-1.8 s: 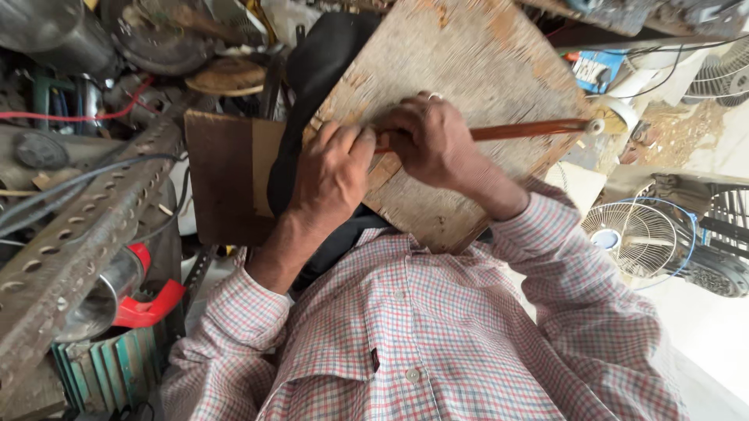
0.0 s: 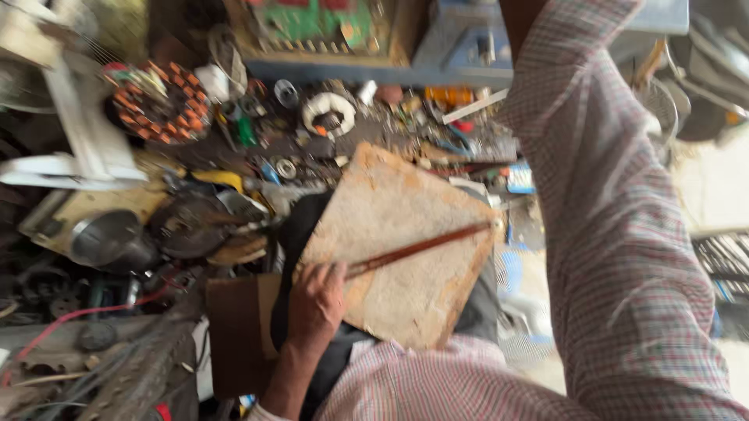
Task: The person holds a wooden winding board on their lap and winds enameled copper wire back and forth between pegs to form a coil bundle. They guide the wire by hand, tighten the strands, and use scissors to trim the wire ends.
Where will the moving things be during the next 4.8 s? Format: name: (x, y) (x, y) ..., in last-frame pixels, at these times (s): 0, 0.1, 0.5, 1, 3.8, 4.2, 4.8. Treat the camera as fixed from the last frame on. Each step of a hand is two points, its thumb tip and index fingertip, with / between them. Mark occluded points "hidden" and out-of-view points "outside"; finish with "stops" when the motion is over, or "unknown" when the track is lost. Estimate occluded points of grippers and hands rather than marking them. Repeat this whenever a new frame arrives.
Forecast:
spool of white thread: hidden hidden outside (415, 316) hidden hidden hidden
right hand: (435, 25)/(439, 2) (432, 1)/outside outside (409, 325)/(405, 313) unknown

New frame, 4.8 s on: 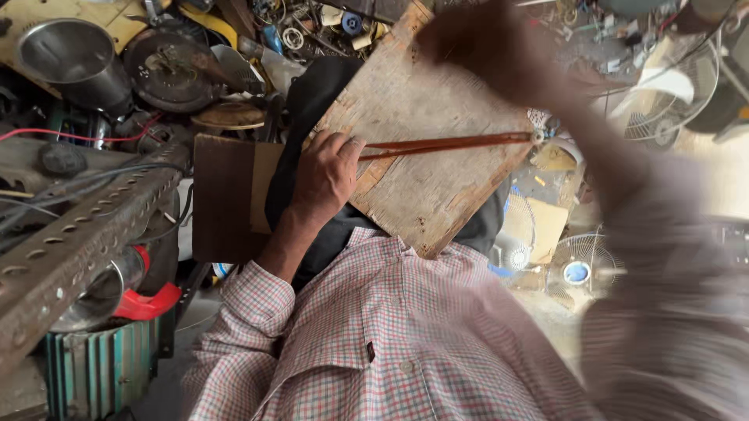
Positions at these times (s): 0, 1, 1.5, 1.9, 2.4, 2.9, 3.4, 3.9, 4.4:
square plywood winding board with pegs: (421, 131) (413, 139) (415, 148) (413, 150) (413, 147) (424, 136) stops
copper wire coil bundle: (435, 145) (410, 142) (400, 148) (396, 148) (403, 149) (426, 138) (497, 134) stops
strand of white thread: hidden hidden (457, 75) (457, 69) (435, 75) (426, 74) (426, 87) (441, 100) (445, 85)
left hand: (354, 152)/(359, 137) (359, 150)/(358, 138) (361, 149)/(354, 126) (362, 150)/(357, 131) (359, 149)/(359, 141) (358, 155)/(365, 140) (348, 137)/(344, 134) (348, 154)/(351, 147) (356, 148)/(355, 149)
right hand: (399, 68)/(401, 59) (375, 80)/(379, 76) (390, 110)/(371, 94) (397, 110)/(398, 101) (364, 141)/(366, 142) (372, 155)/(369, 150) (366, 146)/(365, 144) (365, 144)/(356, 146) (360, 146)/(356, 149)

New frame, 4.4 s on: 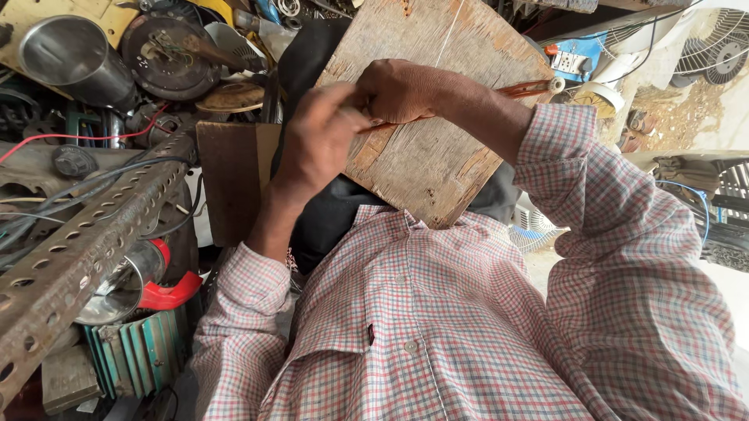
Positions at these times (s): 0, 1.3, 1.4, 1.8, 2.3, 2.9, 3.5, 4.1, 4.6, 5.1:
strand of white thread: (448, 37) (451, 31) (453, 31) (470, 39) (457, 27) (460, 35) (459, 40) stops
left hand: (354, 119)/(354, 120) (360, 122)/(357, 116) (357, 119)/(351, 116) (358, 122)/(352, 118) (359, 114)/(351, 87) (361, 115)/(354, 95) (363, 121)/(355, 108) (361, 123)/(354, 120) (358, 114)/(349, 95) (360, 109)/(349, 100)
right hand: (362, 116)/(359, 119) (365, 121)/(361, 115) (366, 111)/(360, 110) (371, 108)/(376, 114) (371, 116)/(375, 109) (380, 112)/(390, 101) (376, 109)/(375, 108) (371, 114)/(369, 115) (373, 117)/(373, 113) (375, 113)/(374, 110)

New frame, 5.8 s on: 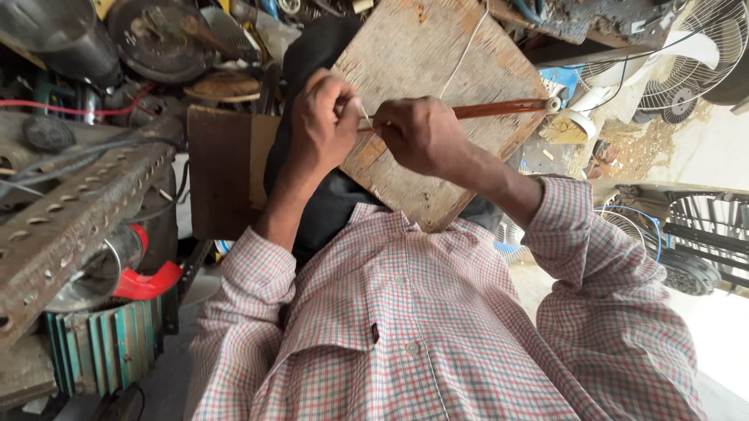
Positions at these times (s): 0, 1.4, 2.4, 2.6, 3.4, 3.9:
strand of white thread: (463, 53) (462, 52) (475, 35) (466, 46) (435, 74) (435, 74)
left hand: (354, 99)/(347, 99) (365, 114)/(358, 100) (358, 104)/(343, 94) (366, 115)/(354, 103) (254, 120)/(239, 97) (302, 61)/(294, 43)
right hand: (382, 126)/(384, 127) (373, 113)/(373, 114) (391, 97)/(395, 98) (368, 94)/(357, 77) (557, 94)/(558, 85) (505, 158)/(512, 145)

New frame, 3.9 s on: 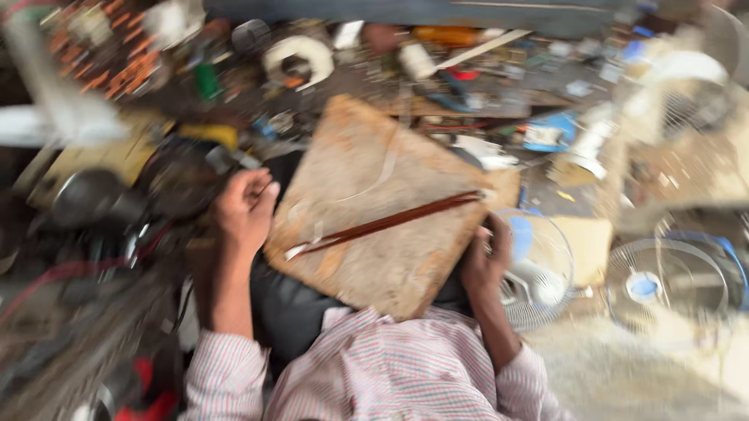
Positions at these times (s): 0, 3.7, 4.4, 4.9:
square plywood winding board with pegs: (377, 210) (382, 204) (403, 182) (385, 192)
left hand: (274, 188)/(266, 175) (297, 167)/(286, 176) (300, 257)/(291, 229) (242, 195)/(226, 185)
right hand: (481, 230)/(486, 215) outside (494, 131)/(497, 120) (584, 164)/(596, 159)

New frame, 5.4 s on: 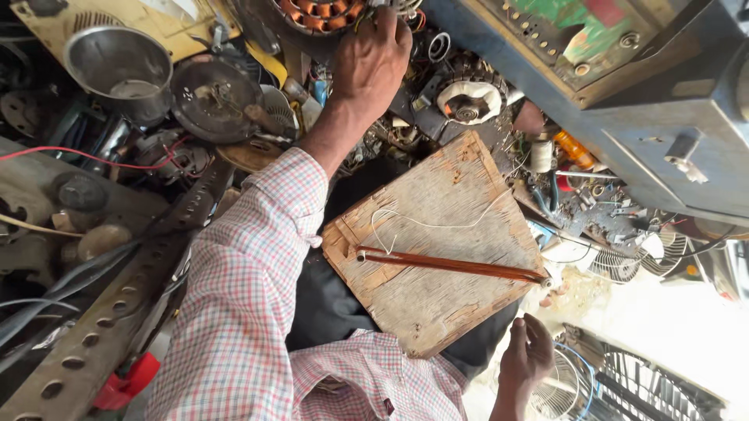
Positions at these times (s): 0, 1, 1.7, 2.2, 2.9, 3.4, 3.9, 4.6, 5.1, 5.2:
strand of white thread: (451, 226) (451, 226) (457, 231) (455, 229) (465, 234) (474, 224) (463, 229) (455, 215) (493, 224) (498, 230)
dark-handled scissors: hidden (470, 311) (421, 336) (387, 320) (377, 302) (372, 259) (374, 263) (375, 271) (426, 347) (433, 357)
left hand: (383, 40)/(394, 17) (434, 372)/(458, 358) (381, 233)/(388, 227) (373, 249)/(376, 235) (381, 231)/(374, 230) (383, 234)/(379, 232) (384, 242)/(377, 239) (373, 210)/(366, 206) (441, 237)/(438, 230) (463, 288)/(455, 281)
right hand: (520, 323)/(526, 316) (464, 343)/(466, 305) (408, 377)/(401, 320) (396, 366)/(365, 321) (388, 334)/(359, 300) (366, 291)/(350, 261) (376, 295)/(353, 255) (377, 304)/(356, 273) (432, 371)/(432, 350) (438, 371)/(444, 350)

